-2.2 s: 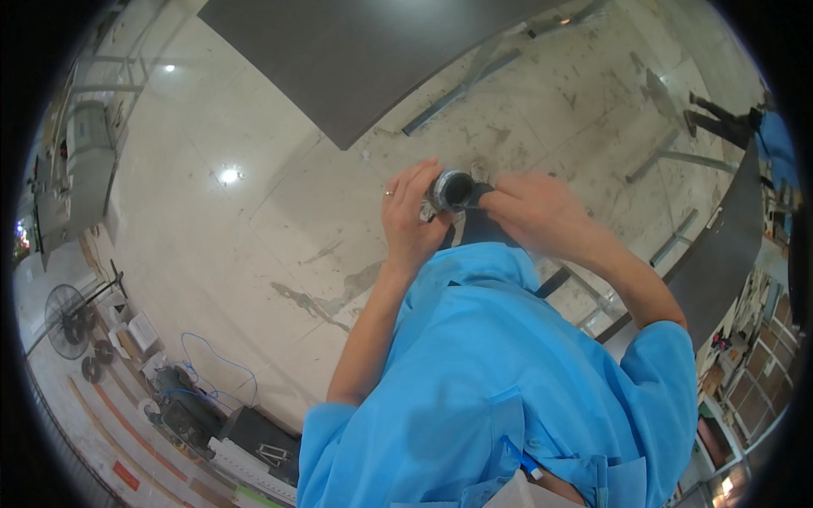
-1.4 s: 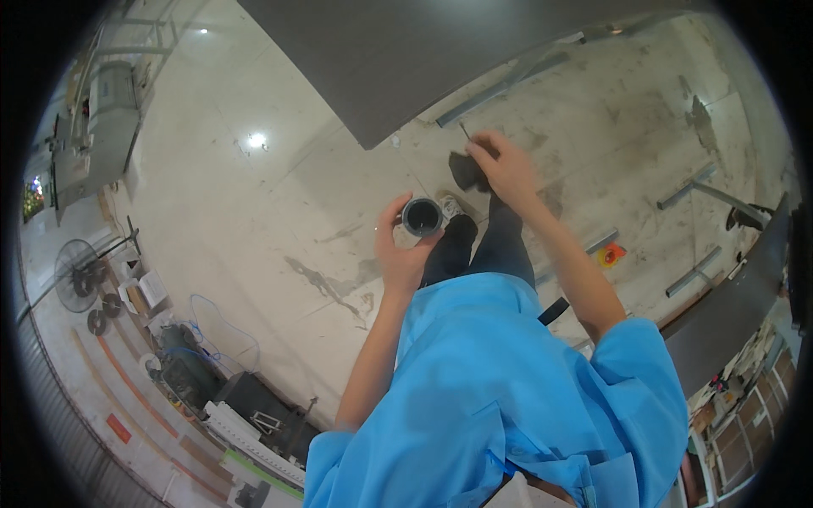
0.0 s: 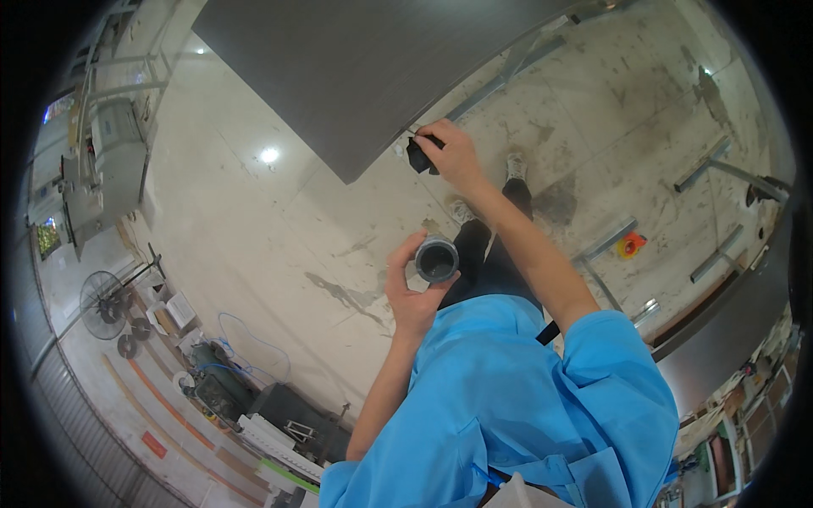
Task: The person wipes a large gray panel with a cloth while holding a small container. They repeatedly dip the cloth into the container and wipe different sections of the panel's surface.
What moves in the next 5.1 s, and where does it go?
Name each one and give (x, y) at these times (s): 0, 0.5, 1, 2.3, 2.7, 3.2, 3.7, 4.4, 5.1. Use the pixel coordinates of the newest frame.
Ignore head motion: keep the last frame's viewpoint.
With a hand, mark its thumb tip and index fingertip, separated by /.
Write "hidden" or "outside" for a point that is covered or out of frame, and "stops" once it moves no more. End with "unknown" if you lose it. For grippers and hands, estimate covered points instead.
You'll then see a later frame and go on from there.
small round jar of dark paint: (436, 260) (442, 255) (452, 248) (523, 198) (566, 170) (603, 157) (588, 137) (627, 121) (651, 117)
black cloth with thin brush: (420, 154) (427, 150) (459, 119) (526, 61) (546, 50) (560, 43) (559, 39) (558, 52) (589, 29)
left hand: (457, 275)/(421, 238) (463, 271)/(428, 233) (470, 264)/(439, 224) (540, 222)/(510, 169) (583, 191)/(552, 140) (618, 181)/(589, 124) (604, 163)/(577, 105) (640, 146)/(613, 91) (665, 140)/(638, 90)
right hand: (420, 137)/(422, 132) (427, 134)/(428, 128) (462, 103)/(464, 97) (531, 51)/(530, 49) (550, 41)/(550, 39) (562, 34)/(562, 33) (565, 29)/(565, 27) (558, 38)/(558, 36) (585, 20)/(586, 20)

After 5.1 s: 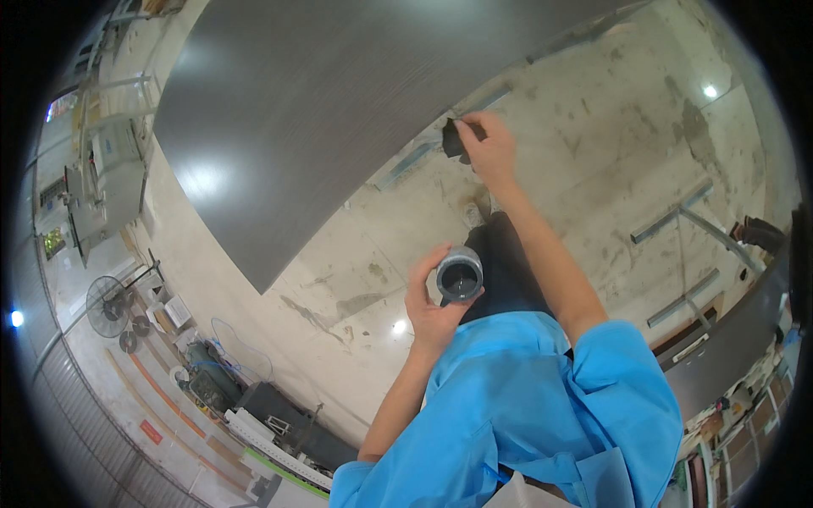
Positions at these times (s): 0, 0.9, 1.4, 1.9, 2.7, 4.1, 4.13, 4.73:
small round jar of dark paint: (460, 276) (457, 272) (460, 271) (464, 270) (501, 245) (567, 200) (566, 200) (559, 200)
black cloth with thin brush: (455, 140) (483, 112) (470, 125) (482, 111) (510, 93) (517, 97) (512, 100) (542, 77)
right hand: (451, 130)/(455, 126) (491, 98)/(493, 96) (484, 102)/(486, 98) (493, 93)/(494, 90) (522, 74)/(521, 70) (516, 85)/(521, 83) (514, 86)/(519, 84) (544, 63)/(545, 61)

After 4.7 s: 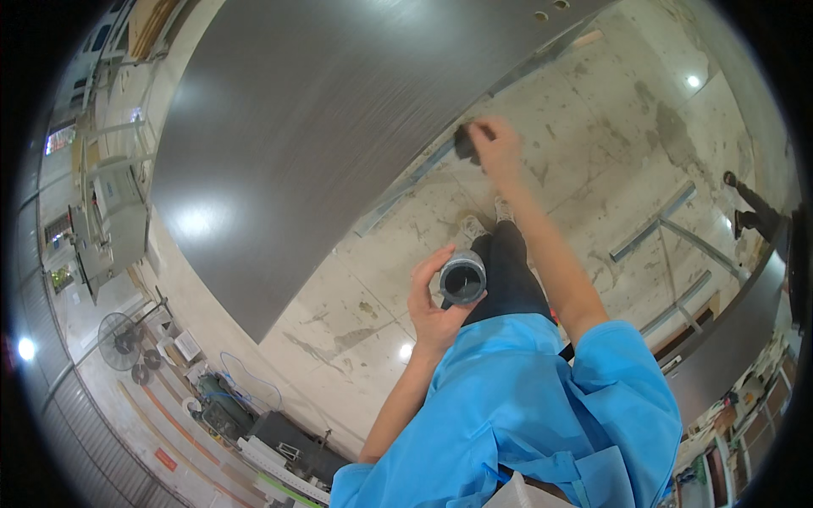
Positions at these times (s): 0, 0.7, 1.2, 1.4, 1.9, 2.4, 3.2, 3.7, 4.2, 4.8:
small round jar of dark paint: (462, 279) (464, 272) (478, 265) (486, 256) (537, 223) (571, 194) (595, 177) (578, 174) (569, 175) (603, 150)
black cloth with thin brush: (466, 142) (466, 138) (485, 118) (510, 95) (508, 104) (512, 106) (531, 86) (531, 90) (559, 67) (556, 72)
left hand: (484, 293)/(449, 257) (485, 288)/(452, 245) (495, 283)/(466, 239) (505, 275)/(476, 229) (552, 246)/(524, 192) (588, 219)/(556, 163) (611, 200)/(583, 147) (592, 198)/(568, 144) (585, 199)/(560, 146) (618, 177)/(592, 121)
right hand: (467, 128)/(469, 125) (474, 119)/(475, 116) (488, 102)/(490, 99) (519, 82)/(520, 79) (513, 92)/(511, 88) (511, 92)/(508, 90) (530, 70)/(530, 68) (533, 74)/(532, 72) (558, 57)/(557, 56) (557, 58)/(554, 57)

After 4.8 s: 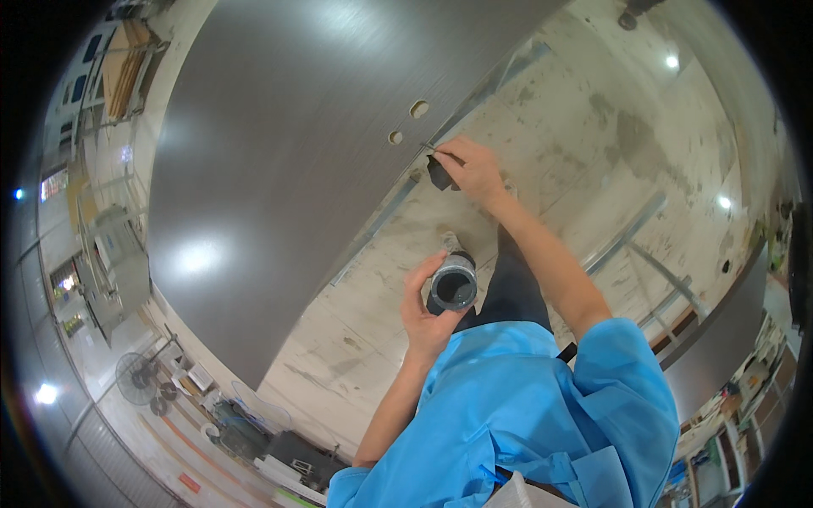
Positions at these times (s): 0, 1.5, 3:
small round jar of dark paint: (453, 284) (517, 248) (581, 186)
black cloth with thin brush: (441, 171) (485, 114) (524, 71)
left hand: (475, 301)/(438, 263) (540, 263)/(501, 221) (600, 207)/(565, 155)
right hand: (440, 156)/(440, 152) (487, 100)/(489, 98) (529, 58)/(528, 56)

